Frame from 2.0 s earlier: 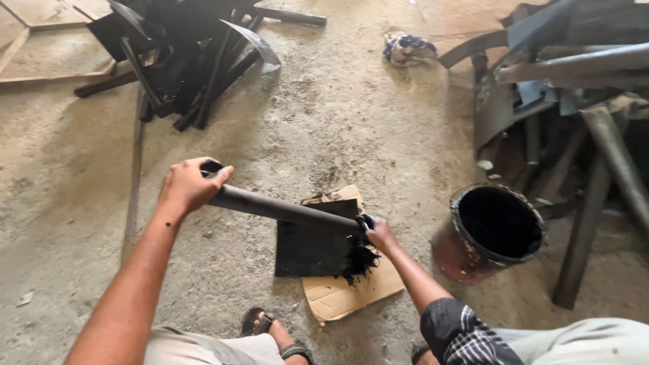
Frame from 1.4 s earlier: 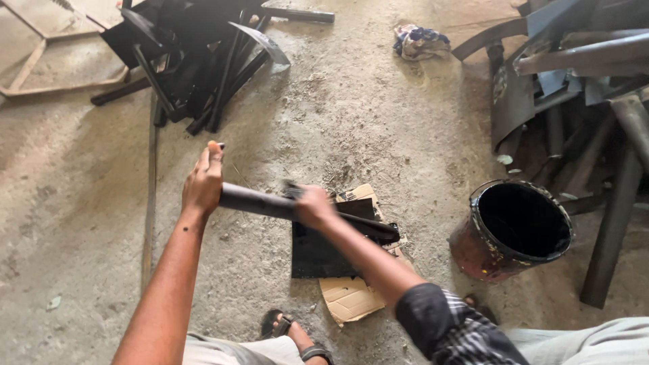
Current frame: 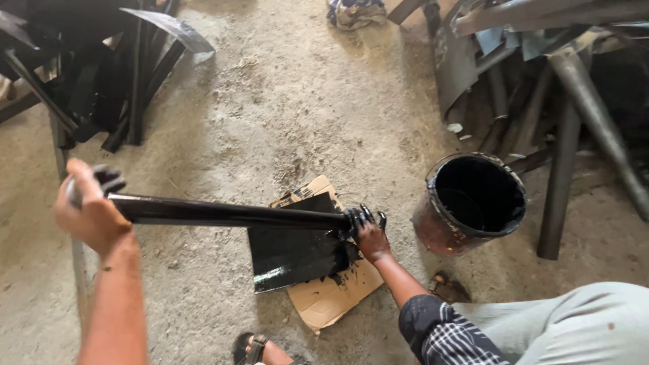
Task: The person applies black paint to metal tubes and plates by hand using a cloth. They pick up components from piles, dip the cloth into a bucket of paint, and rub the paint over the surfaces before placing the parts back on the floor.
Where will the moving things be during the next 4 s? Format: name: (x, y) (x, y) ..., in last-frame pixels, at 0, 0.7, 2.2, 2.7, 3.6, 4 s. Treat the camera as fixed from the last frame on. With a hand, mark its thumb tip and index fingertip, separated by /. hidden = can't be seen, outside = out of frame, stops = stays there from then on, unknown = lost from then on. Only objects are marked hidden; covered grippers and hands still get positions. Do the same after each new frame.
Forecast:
black metal hoe with tube handle: (279, 223) (292, 200) (291, 229) (318, 195) (336, 208) (333, 214)
black paint-soaked cloth: (357, 220) (367, 201) (276, 218) (305, 181) (334, 163) (441, 179)
left hand: (76, 168)/(108, 172) (287, 193)/(259, 170) (249, 330)/(249, 298) (290, 139)/(282, 143) (327, 210)/(309, 207) (323, 228)/(309, 222)
right hand: (359, 232)/(353, 215) (385, 203)/(370, 196) (278, 228)/(277, 232) (312, 157)/(292, 158) (373, 192)/(358, 170) (475, 212)/(438, 176)

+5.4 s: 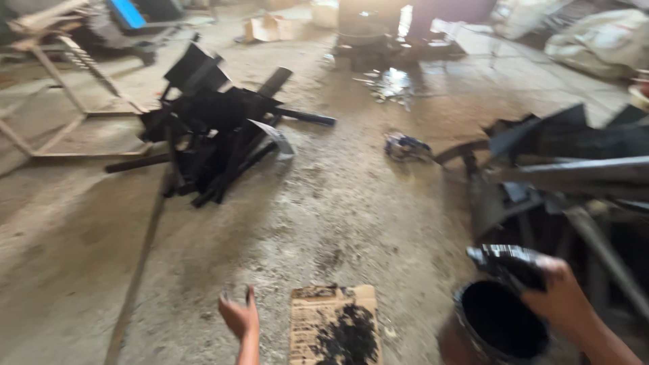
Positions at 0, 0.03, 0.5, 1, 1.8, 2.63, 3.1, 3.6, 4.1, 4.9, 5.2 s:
grey metal hoe with white-capped tube handle: (563, 170) (563, 170) (563, 170) (563, 170) outside (635, 165) (622, 134) (480, 116) (355, 159) (339, 293) (353, 288)
black paint-soaked cloth: (507, 266) (512, 261) outside outside outside outside outside outside outside outside (605, 254)
left hand: (252, 280)/(216, 285) (261, 291)/(227, 295) (327, 328)/(303, 324) unknown
right hand: (527, 294)/(522, 267) (534, 291)/(533, 265) outside outside outside outside outside outside outside outside (611, 251)/(599, 238)

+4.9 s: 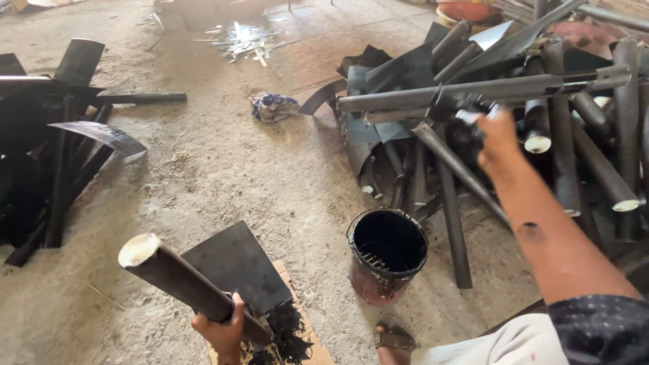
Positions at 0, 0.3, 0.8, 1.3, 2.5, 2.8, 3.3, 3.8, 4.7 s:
grey metal hoe with white-capped tube handle: (218, 289) (209, 292) (195, 315) (193, 278) (202, 322) (203, 322) (197, 326) (202, 330) (219, 347)
black paint-soaked cloth: (472, 117) (427, 164) (366, 240) hidden (379, 267) (385, 249) (401, 223) (400, 202) (382, 227)
left hand: (235, 294)/(226, 294) (186, 230)/(159, 222) (191, 279)/(173, 287) (216, 296)/(190, 293) (234, 239)/(212, 235) (236, 238)/(211, 230) (233, 238)/(207, 232) (240, 242)/(215, 234) (231, 256)/(200, 243)
right hand: (472, 115)/(471, 101) (430, 161)/(421, 153) (369, 245)/(364, 237) (360, 240)/(360, 236) (368, 267)/(363, 259) (378, 245)/(372, 242) (401, 223)/(407, 218) (407, 207)/(409, 201) (383, 228)/(388, 222)

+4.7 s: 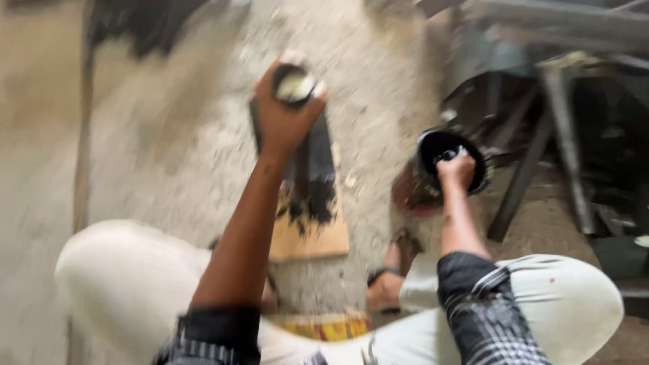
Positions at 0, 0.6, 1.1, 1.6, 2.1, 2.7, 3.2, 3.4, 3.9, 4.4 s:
grey metal hoe with white-capped tube handle: (299, 152) (319, 182) (251, 149) (241, 109) (269, 115) (271, 113) (266, 116) (272, 123) (299, 140) (267, 123)
black paint-soaked cloth: (448, 156) (483, 135) (335, 145) (287, 160) (296, 164) (274, 158) (279, 100) (311, 107) (390, 122) (329, 109)
left hand: (322, 93)/(300, 68) (327, 140)/(317, 126) (249, 146)/(235, 129) (253, 152)/(232, 127) (261, 81)/(253, 60) (255, 104)/(248, 79) (251, 111)/(244, 85) (247, 115)/(238, 87) (287, 64)/(269, 49) (202, 94)/(190, 79)
right hand: (449, 157)/(457, 154) (483, 127)/(486, 124) (337, 134)/(337, 126) (297, 178)/(293, 175) (298, 172)/(298, 171) (274, 169)/(271, 164) (286, 111)/(281, 102) (307, 123)/(306, 117) (379, 127)/(383, 116) (321, 131)/(324, 115)

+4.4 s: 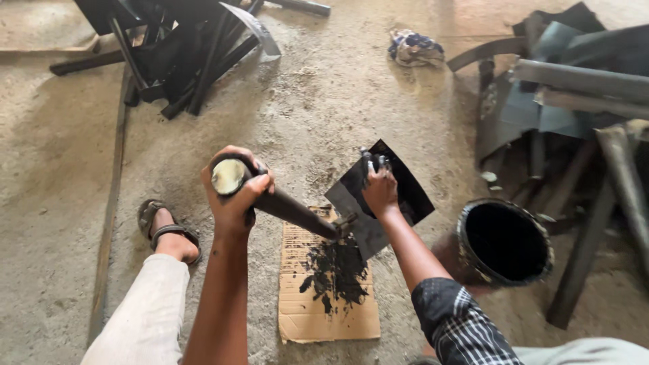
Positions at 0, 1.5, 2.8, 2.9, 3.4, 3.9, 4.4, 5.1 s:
grey metal hoe with white-capped tube handle: (330, 208) (312, 197) (323, 196) (322, 198) (307, 185) (305, 189) (312, 210) (316, 203)
black paint-soaked cloth: (375, 164) (377, 185) (376, 232) (372, 229) (363, 226) (372, 220) (356, 221) (344, 219)
left hand: (263, 178)/(252, 163) (270, 157)/(258, 148) (305, 140)/(290, 127) (298, 144)/(284, 132) (278, 148)/(265, 138) (254, 149)/(239, 141) (232, 200)/(214, 193) (211, 212)/(195, 203)
right hand: (365, 187)/(370, 171) (369, 201)/(368, 200) (377, 246)/(367, 242) (373, 238)/(359, 231) (358, 237)/(356, 227) (369, 239)/(368, 237) (357, 219)/(363, 213) (343, 227)/(349, 220)

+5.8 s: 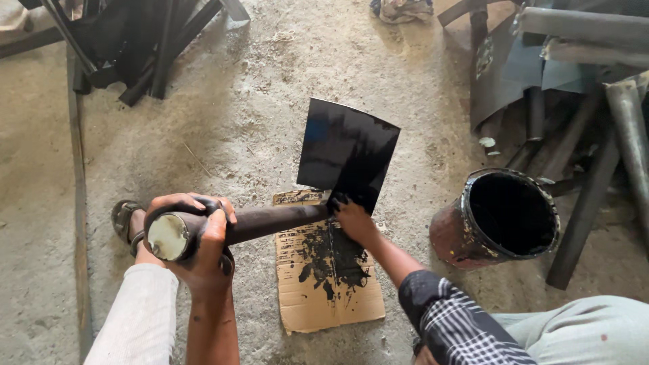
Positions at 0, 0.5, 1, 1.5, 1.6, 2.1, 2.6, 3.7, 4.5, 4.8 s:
grey metal hoe with white-capped tube handle: (314, 195) (313, 199) (351, 217) (337, 231) (331, 229) (325, 187) (334, 168) (313, 177) (319, 178) (319, 184)
black paint-soaked cloth: (339, 204) (333, 218) (390, 217) (330, 181) (328, 187) (342, 185) (337, 195) (322, 209) (350, 207) (328, 227)
left hand: (216, 216)/(190, 204) (205, 200)/(206, 192) (318, 137)/(277, 151) (308, 314)/(311, 313) (303, 314)/(308, 318) (331, 143)/(314, 128) (347, 49)/(335, 42) (340, 45)/(314, 25) (330, 52)/(311, 40) (325, 69)/(306, 48)
right hand: (340, 214)/(337, 209) (327, 227)/(331, 213) (392, 211)/(388, 201) (339, 187)/(334, 182) (336, 191)/(334, 187) (343, 189)/(345, 186) (333, 198)/(339, 198) (329, 220)/(328, 213) (345, 201)/(343, 201) (339, 233)/(341, 229)

